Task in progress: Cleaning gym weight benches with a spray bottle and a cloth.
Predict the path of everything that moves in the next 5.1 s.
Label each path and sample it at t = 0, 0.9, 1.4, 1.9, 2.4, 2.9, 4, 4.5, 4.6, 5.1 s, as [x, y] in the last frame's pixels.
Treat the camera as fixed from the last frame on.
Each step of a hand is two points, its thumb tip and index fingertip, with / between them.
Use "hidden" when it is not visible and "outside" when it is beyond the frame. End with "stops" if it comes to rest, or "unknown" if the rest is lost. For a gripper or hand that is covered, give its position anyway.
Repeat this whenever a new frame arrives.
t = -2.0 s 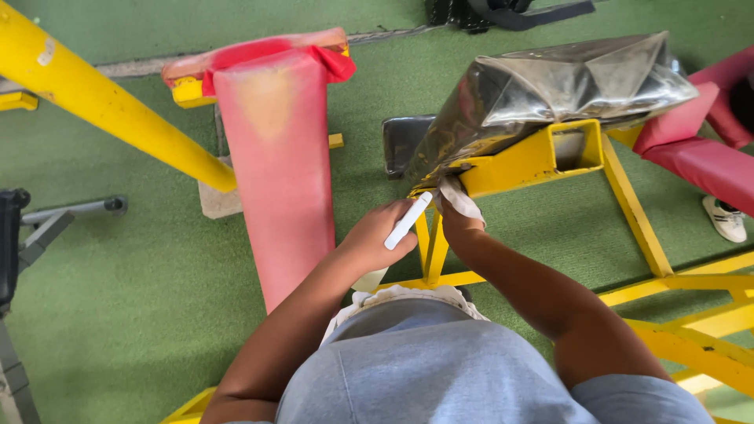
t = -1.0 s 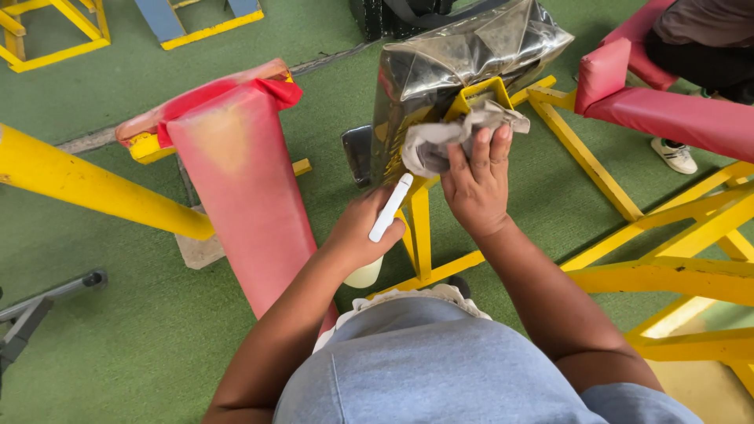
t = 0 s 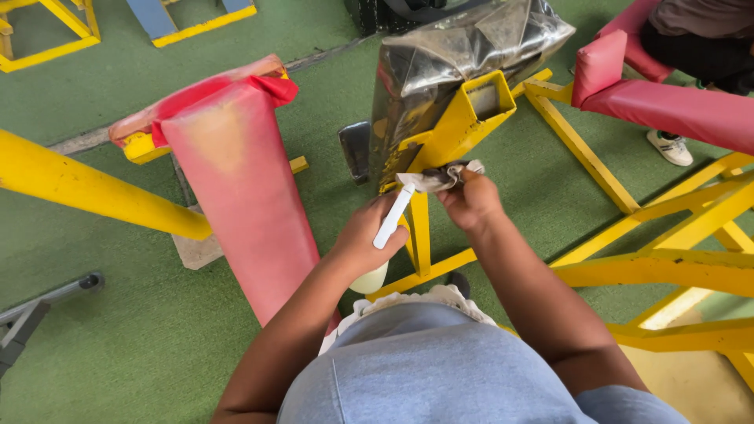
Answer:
white spray bottle: [382, 241] [391, 236] [392, 238] [390, 238] [388, 237] [397, 241] [343, 253] [351, 256] [354, 254] [359, 246]
grey and white cleaning cloth: [441, 178] [514, 115] [475, 166] [506, 41] [508, 40] [408, 82] [387, 120] [378, 74] [405, 80] [488, 42]
left hand: [401, 229]/[405, 194] [411, 227]/[413, 197] [413, 228]/[414, 196] [411, 227]/[409, 195] [408, 226]/[408, 191] [420, 230]/[418, 201] [361, 236]/[352, 202] [370, 242]/[368, 207] [373, 240]/[372, 206] [377, 229]/[375, 193]
right hand: [463, 167]/[450, 164] [541, 111]/[505, 107] [499, 139]/[476, 142] [498, 65]/[511, 45] [491, 72]/[509, 29] [389, 132]/[382, 105] [382, 167]/[367, 130] [384, 142]/[370, 107] [409, 111]/[408, 74] [444, 52]/[459, 39]

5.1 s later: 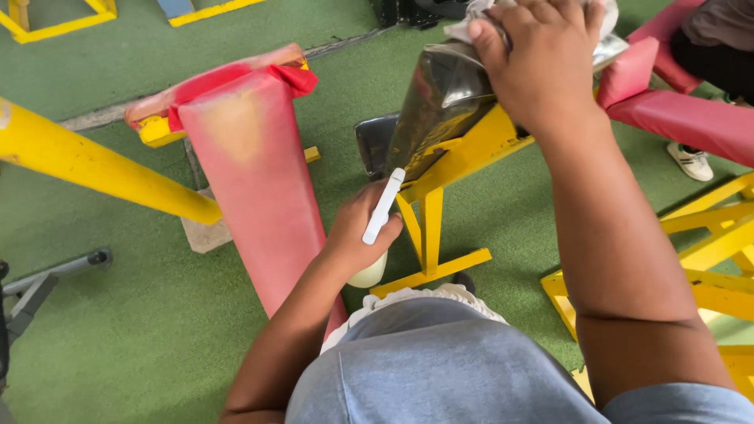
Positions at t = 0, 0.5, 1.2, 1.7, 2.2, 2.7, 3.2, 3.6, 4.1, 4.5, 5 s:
white spray bottle: [376, 232] [357, 233] [305, 247] [302, 248] [326, 243] [355, 263] [401, 272] [474, 270] [521, 270] [540, 259] [529, 221]
grey and white cleaning cloth: [530, 18] [421, 52] [367, 125] [365, 138] [429, 149] [441, 176] [475, 197] [549, 138] [504, 185] [564, 169] [547, 141]
left hand: [395, 215]/[394, 177] [375, 219]/[370, 181] [319, 231]/[311, 196] [317, 232]/[311, 197] [342, 228]/[340, 195] [374, 251]/[378, 215] [424, 265]/[428, 231] [495, 262]/[495, 226] [536, 258]/[527, 221] [555, 247]/[550, 210] [544, 212]/[540, 178]
right hand: [482, 27]/[498, 13] [383, 135]/[384, 95] [374, 177]/[360, 145] [369, 181]/[358, 157] [412, 199]/[392, 170] [442, 208]/[418, 197] [482, 212]/[484, 189] [586, 137]/[552, 107] [511, 168]/[488, 169] [585, 142]/[556, 123] [555, 124]/[536, 107]

